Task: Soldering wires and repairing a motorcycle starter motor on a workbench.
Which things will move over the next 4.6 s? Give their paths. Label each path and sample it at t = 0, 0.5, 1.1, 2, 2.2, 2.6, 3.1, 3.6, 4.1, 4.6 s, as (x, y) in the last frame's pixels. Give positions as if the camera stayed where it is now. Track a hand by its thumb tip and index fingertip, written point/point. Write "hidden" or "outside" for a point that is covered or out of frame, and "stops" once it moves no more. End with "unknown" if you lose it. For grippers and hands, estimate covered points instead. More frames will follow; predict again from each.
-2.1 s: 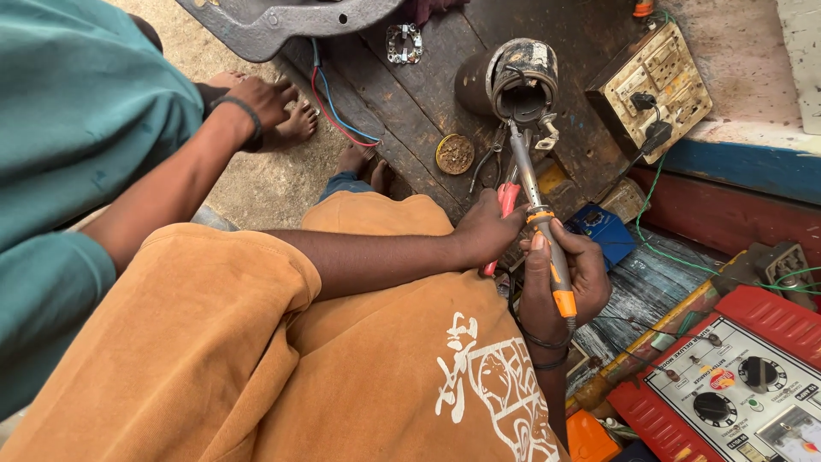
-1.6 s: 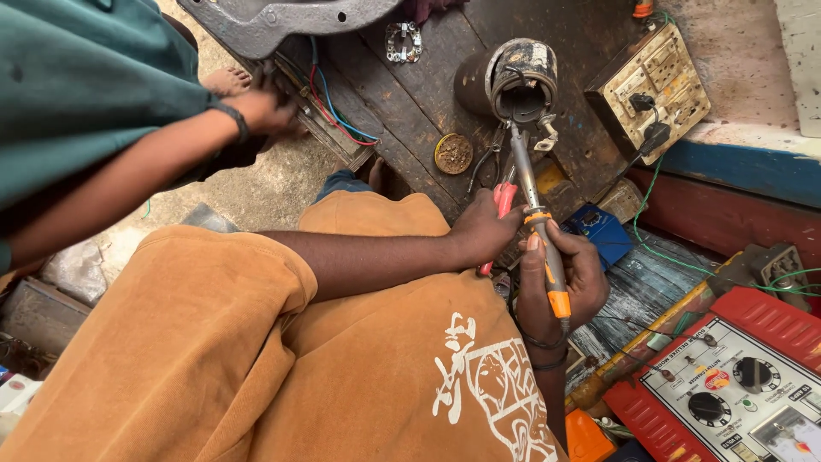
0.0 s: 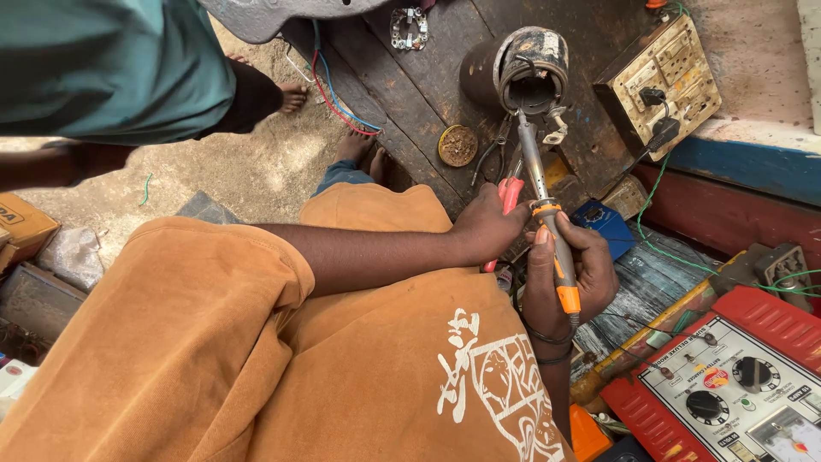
right hand: (546, 229)/(559, 221) (541, 225)/(554, 218) (544, 229)/(556, 221) (543, 231)/(555, 224) (542, 230)/(555, 222) (543, 230)/(555, 221) (536, 226)/(548, 218) (531, 228)/(543, 215) stops

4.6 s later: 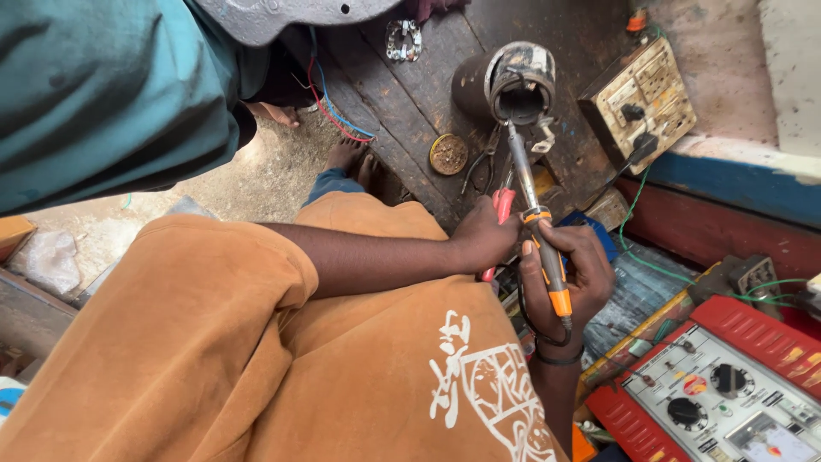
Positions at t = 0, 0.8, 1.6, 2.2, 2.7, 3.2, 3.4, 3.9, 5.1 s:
orange and grey soldering iron: (536, 216) (543, 216) (534, 211) (526, 207) (523, 206) (527, 208) (528, 207) (531, 207) (544, 209)
right hand: (529, 245)/(544, 228) (538, 248)/(549, 230) (528, 239)/(540, 225) (519, 239)/(529, 222) (515, 236)/(523, 218) (519, 240)/(530, 220) (519, 239)/(530, 221) (526, 238)/(536, 220) (541, 234)/(557, 220)

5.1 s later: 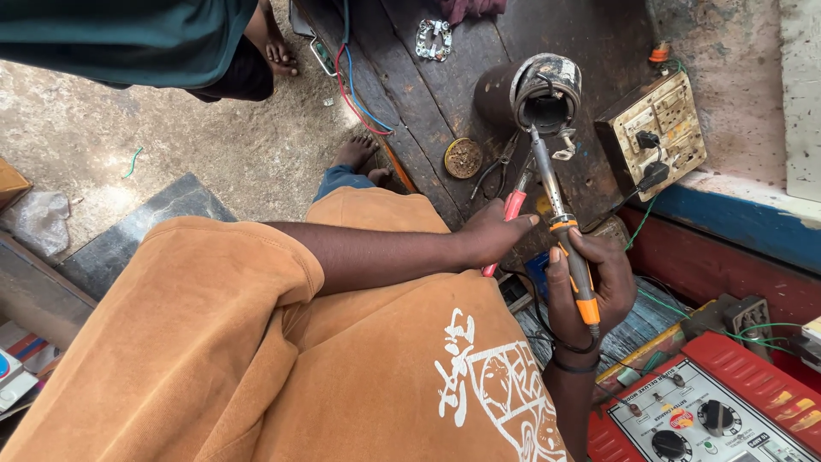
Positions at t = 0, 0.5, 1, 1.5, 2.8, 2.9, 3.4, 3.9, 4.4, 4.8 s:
right hand: (556, 248)/(573, 236) (560, 250)/(577, 237) (559, 249)/(577, 235) (561, 247)/(578, 233) (554, 249)/(570, 235) (558, 250)/(573, 237) (561, 248)/(576, 235) (583, 243)/(590, 235) stops

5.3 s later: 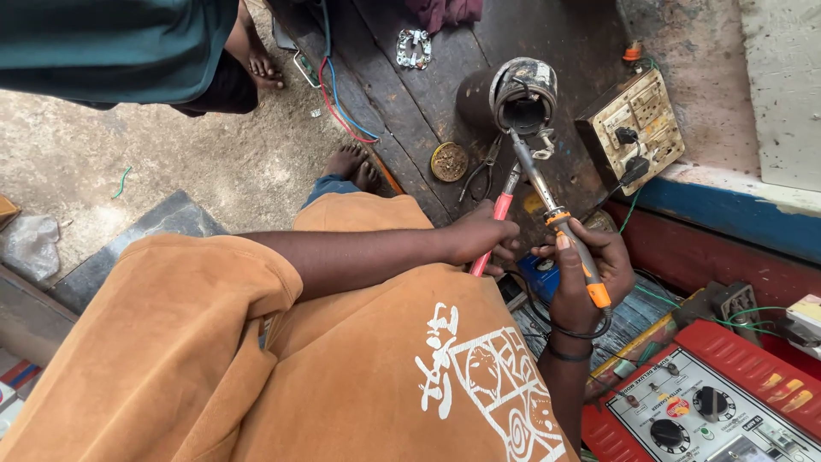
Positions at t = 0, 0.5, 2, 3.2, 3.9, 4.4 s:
red-handled pliers: (503, 205) (500, 207) (475, 201) (485, 195) (490, 191) (494, 194)
left hand: (518, 233)/(508, 228) (512, 234)/(503, 222) (478, 226)/(463, 210) (493, 219)/(479, 212) (502, 211)/(484, 208) (505, 211)/(488, 202)

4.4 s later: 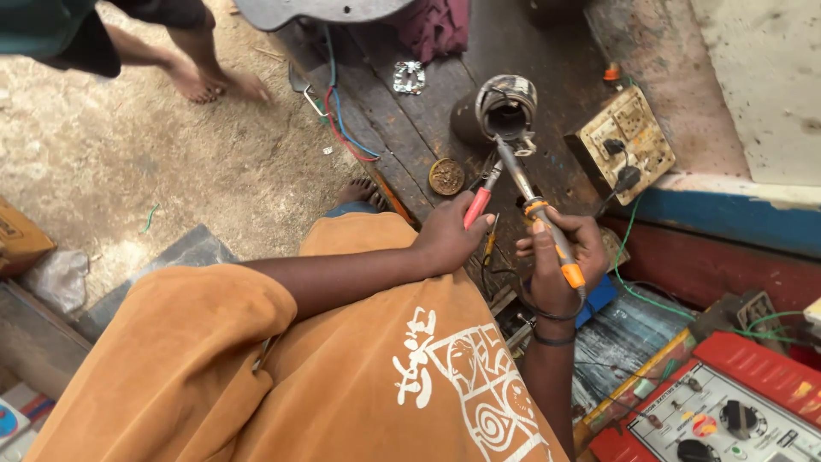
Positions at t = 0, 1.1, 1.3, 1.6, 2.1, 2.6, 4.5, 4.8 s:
orange and grey soldering iron: (535, 207) (539, 208) (541, 209) (540, 210) (542, 208) (544, 212) (447, 350) (538, 217)
red-handled pliers: (480, 200) (483, 210) (481, 212) (466, 209) (422, 184) (422, 182) (330, 370) (415, 182)
left hand: (491, 216)/(476, 209) (492, 225)/(476, 222) (489, 229)/(475, 227) (475, 226)/(461, 230) (435, 203)/(417, 217) (433, 202)/(417, 214) (371, 347)/(365, 330) (425, 191)/(410, 221)
right hand: (542, 222)/(549, 215) (550, 224)/(555, 216) (550, 223)/(556, 216) (551, 227)/(556, 216) (555, 226)/(559, 214) (562, 228)/(564, 215) (510, 223)/(511, 215) (549, 231)/(551, 221)

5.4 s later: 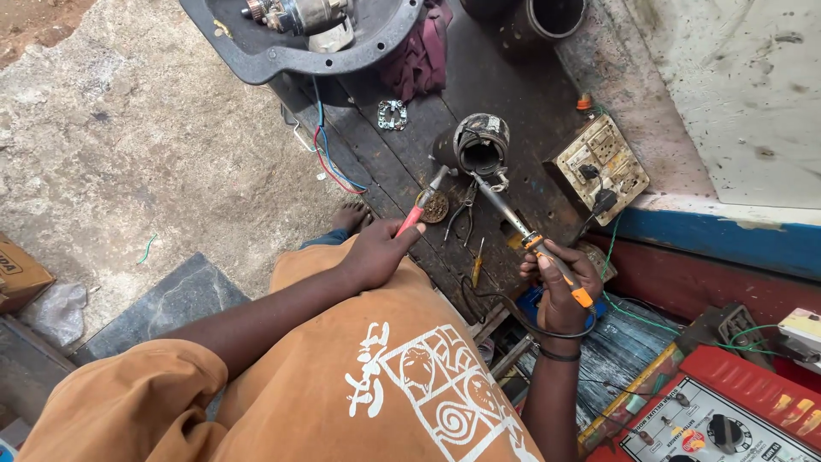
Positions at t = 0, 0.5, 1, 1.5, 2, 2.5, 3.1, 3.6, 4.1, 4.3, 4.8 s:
orange and grey soldering iron: (532, 240) (526, 232) (521, 231) (520, 236) (513, 236) (508, 232) (508, 233) (498, 239) (502, 240) (503, 241) (495, 241)
red-handled pliers: (414, 216) (432, 233) (436, 228) (437, 225) stops
left hand: (422, 230)/(396, 250) (433, 254)/(422, 261) (438, 246)/(427, 253) (439, 243)/(429, 251) stops
right hand: (546, 258)/(548, 243) (539, 247)/(543, 234) (536, 248)/(537, 234) (535, 251)/(538, 237) (527, 251)/(531, 238) (521, 248)/(525, 235) (518, 249)/(523, 236) (509, 255)/(513, 244) (512, 256)/(517, 244) (513, 258)/(518, 246) (504, 257)/(510, 244)

